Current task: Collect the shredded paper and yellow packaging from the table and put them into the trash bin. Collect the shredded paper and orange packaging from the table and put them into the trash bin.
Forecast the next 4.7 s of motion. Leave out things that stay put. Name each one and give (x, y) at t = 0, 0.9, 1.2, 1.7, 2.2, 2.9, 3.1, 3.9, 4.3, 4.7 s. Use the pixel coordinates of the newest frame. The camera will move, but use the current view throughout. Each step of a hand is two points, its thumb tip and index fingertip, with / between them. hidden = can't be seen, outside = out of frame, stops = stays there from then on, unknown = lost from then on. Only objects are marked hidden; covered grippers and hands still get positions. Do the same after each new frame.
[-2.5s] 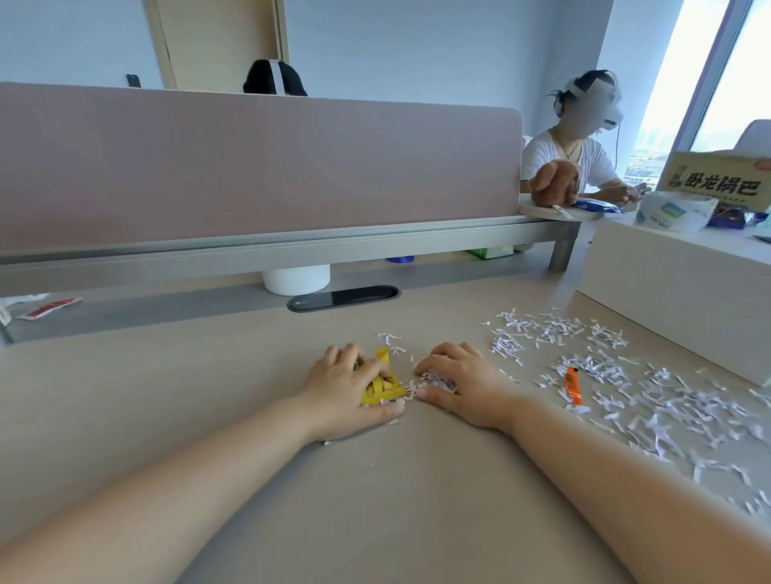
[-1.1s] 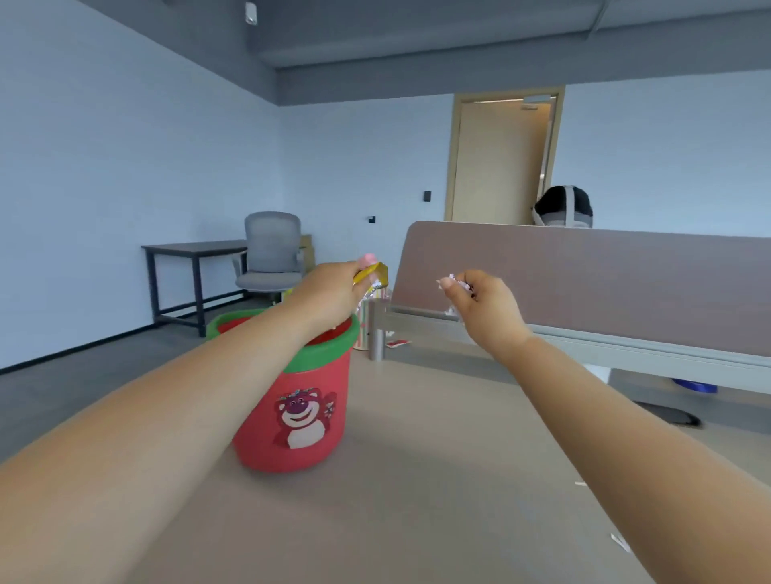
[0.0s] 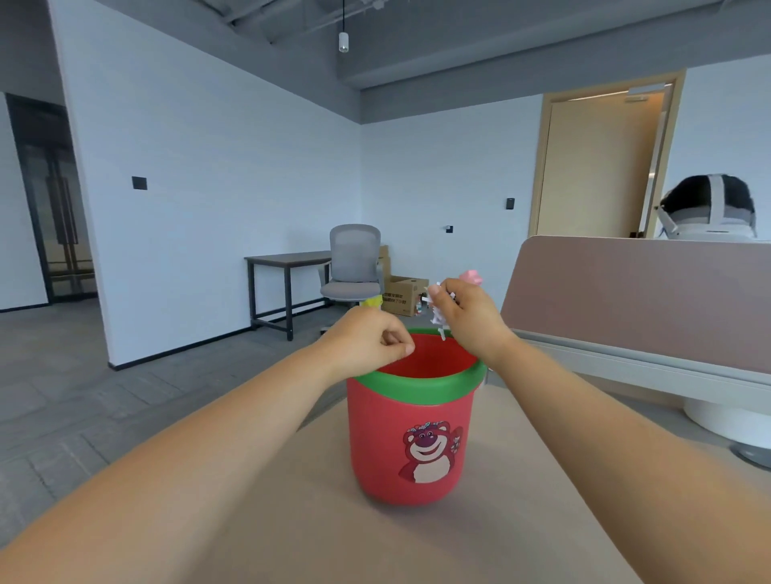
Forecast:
red trash bin with green rim: (412, 419) (483, 420) (598, 429) (640, 438) stops
left hand: (411, 343)/(416, 347) (490, 413)/(451, 388) (629, 422)/(589, 396) outside outside outside outside outside outside outside
right hand: (430, 282)/(444, 310) (495, 333)/(499, 353) (659, 353)/(654, 367) outside outside unknown

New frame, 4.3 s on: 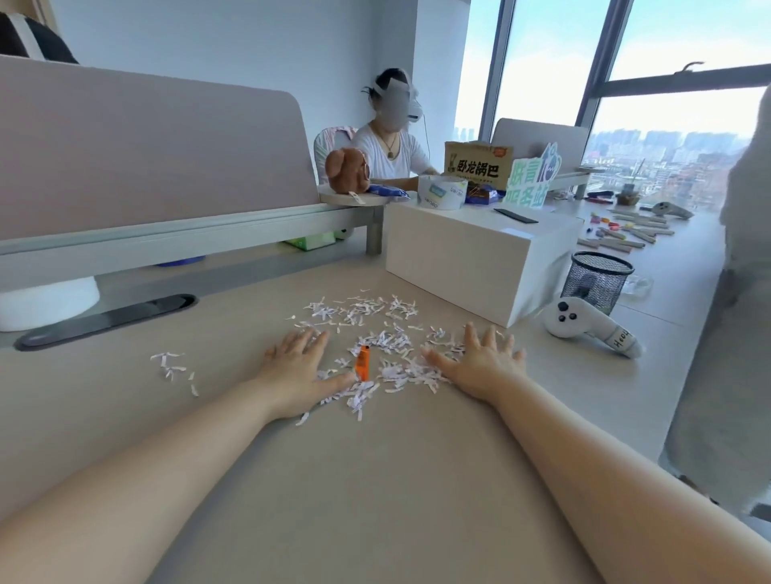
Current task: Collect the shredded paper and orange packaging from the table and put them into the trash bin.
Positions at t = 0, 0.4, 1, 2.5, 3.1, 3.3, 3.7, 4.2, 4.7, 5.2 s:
orange packaging: (363, 362) (363, 362) (363, 362) (363, 362) (363, 362) (363, 362) (363, 377) (358, 369) (339, 357) (337, 359)
pile of shredded paper: (395, 359) (402, 361) (399, 361) (400, 365) (398, 370) (398, 371) (380, 374) (362, 364) (354, 367) (344, 328)
left hand: (352, 371)/(327, 324) (340, 357)/(323, 331) (323, 350)/(311, 329) (292, 325)/(271, 310) (307, 333)/(302, 310) (326, 313)/(314, 300) (328, 371)/(340, 346) (352, 379)/(341, 329) (340, 365)/(324, 367) (280, 332)/(258, 362)
right hand: (422, 348)/(468, 322) (455, 328)/(468, 316) (425, 327)/(428, 321) (348, 342)/(322, 342) (382, 312)/(365, 310) (416, 332)/(415, 321) (399, 365)/(382, 351) (354, 398)/(356, 328) (363, 368)/(366, 363) (338, 324)/(344, 334)

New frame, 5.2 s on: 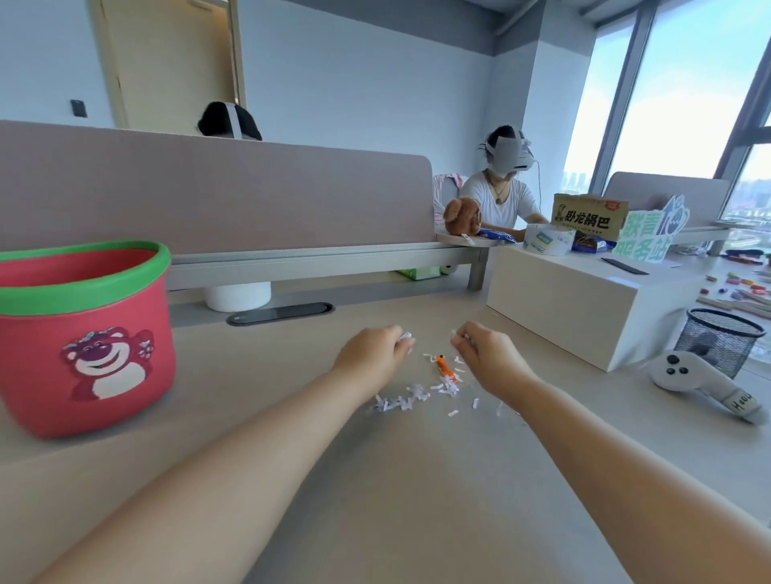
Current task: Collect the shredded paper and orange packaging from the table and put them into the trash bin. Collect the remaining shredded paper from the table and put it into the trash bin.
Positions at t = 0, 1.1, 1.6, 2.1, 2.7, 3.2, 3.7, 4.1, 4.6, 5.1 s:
pile of shredded paper: (458, 338) (115, 192) (77, 192) (64, 271) hidden hidden hidden hidden hidden hidden
shredded paper scraps: (416, 394) (416, 394) (416, 394) (416, 394) (416, 394) (416, 394) (416, 394) (416, 394) (444, 383) (448, 377)
left hand: (411, 333)/(391, 353) (93, 254)/(97, 275) (26, 262)/(69, 266) outside outside outside/(32, 294) (287, 484)/(250, 432) (394, 470)/(363, 406) (435, 362)/(412, 330) (416, 341)/(414, 325)
right hand: (453, 335)/(455, 345) (106, 172)/(112, 190) (69, 170)/(71, 187) (35, 243)/(44, 247) (93, 251)/(56, 251) (152, 264)/(131, 264) (333, 404)/(324, 387) (443, 435)/(468, 382) (457, 371)/(483, 346) (482, 325)/(490, 313)

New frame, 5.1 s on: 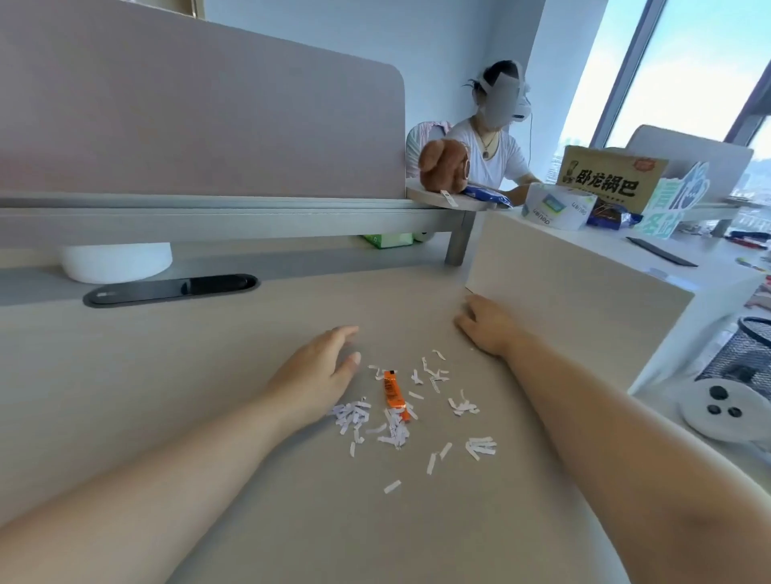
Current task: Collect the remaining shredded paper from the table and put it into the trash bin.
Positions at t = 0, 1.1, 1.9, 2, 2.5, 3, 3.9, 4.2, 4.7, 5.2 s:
orange packaging: (394, 393) (400, 418) hidden hidden hidden hidden hidden hidden hidden hidden
shredded paper scraps: (392, 424) (417, 431) (368, 440) (362, 441) (148, 314) outside hidden hidden hidden hidden
left hand: (357, 348)/(359, 321) (400, 429)/(410, 386) (360, 411)/(340, 404) (353, 414)/(331, 407) (147, 316)/(112, 338) outside outside unknown
right hand: (458, 318)/(469, 302) (432, 435)/(408, 400) (367, 418)/(388, 413) (377, 416)/(394, 421) (224, 304)/(260, 347) outside outside outside outside (270, 525)/(257, 488)

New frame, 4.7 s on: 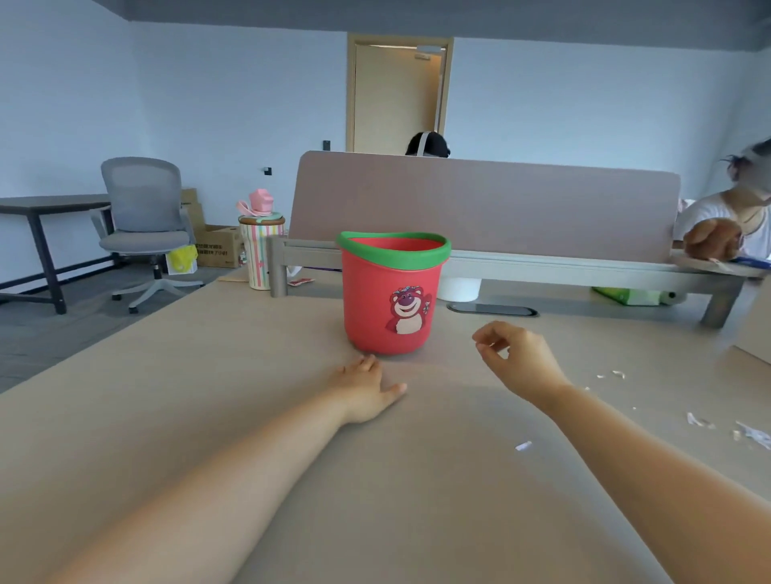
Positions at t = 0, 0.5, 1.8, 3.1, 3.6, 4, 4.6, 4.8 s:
shredded paper bits: (747, 434) (747, 434) (596, 395) (615, 403) (639, 407) (547, 330) (417, 223) hidden
left hand: (404, 384)/(375, 357) (574, 430)/(554, 390) (549, 379)/(566, 351) (612, 414)/(587, 395) (620, 408)/(599, 401) (551, 311)/(542, 317) (401, 216)/(398, 228) (395, 228)/(394, 233)
right hand: (483, 346)/(474, 343) (636, 413)/(616, 400) (598, 392)/(578, 391) (614, 404)/(623, 397) (635, 394)/(645, 402) (584, 311)/(599, 324) (406, 209)/(416, 225) (406, 228)/(407, 231)

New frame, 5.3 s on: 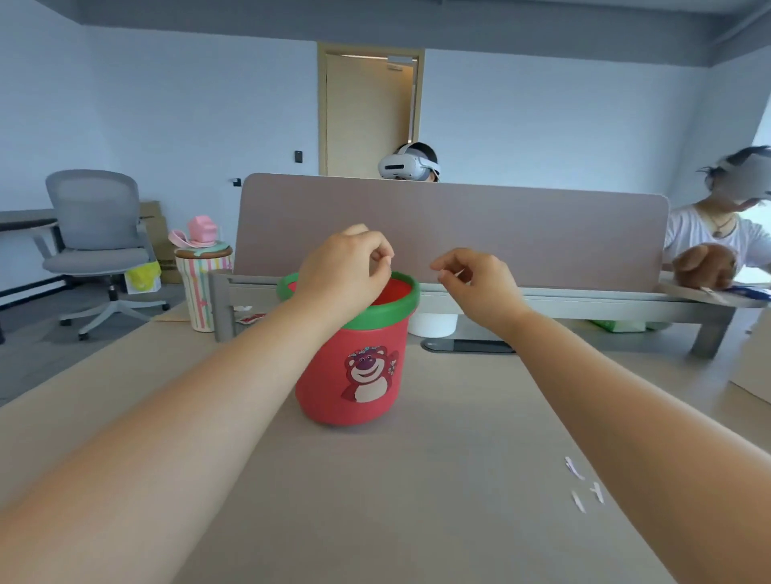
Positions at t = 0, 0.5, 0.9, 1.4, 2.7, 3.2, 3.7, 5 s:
few white paper shreds: (584, 485) (584, 485) (676, 521) (664, 524) (591, 494) (584, 493) (611, 491) (571, 473)
left hand: (385, 255)/(391, 259) (601, 522)/(571, 453) (618, 499)/(606, 487) (611, 496)/(598, 488) (581, 482)/(572, 477) (565, 477)/(552, 472) (572, 473)/(566, 478) (576, 467)/(562, 466)
right hand: (445, 270)/(432, 266) (690, 474)/(673, 470) (696, 522)/(681, 518) (669, 520)/(679, 516) (614, 485)/(605, 487) (600, 486)/(593, 484) (628, 483)/(623, 489) (664, 464)/(655, 471)

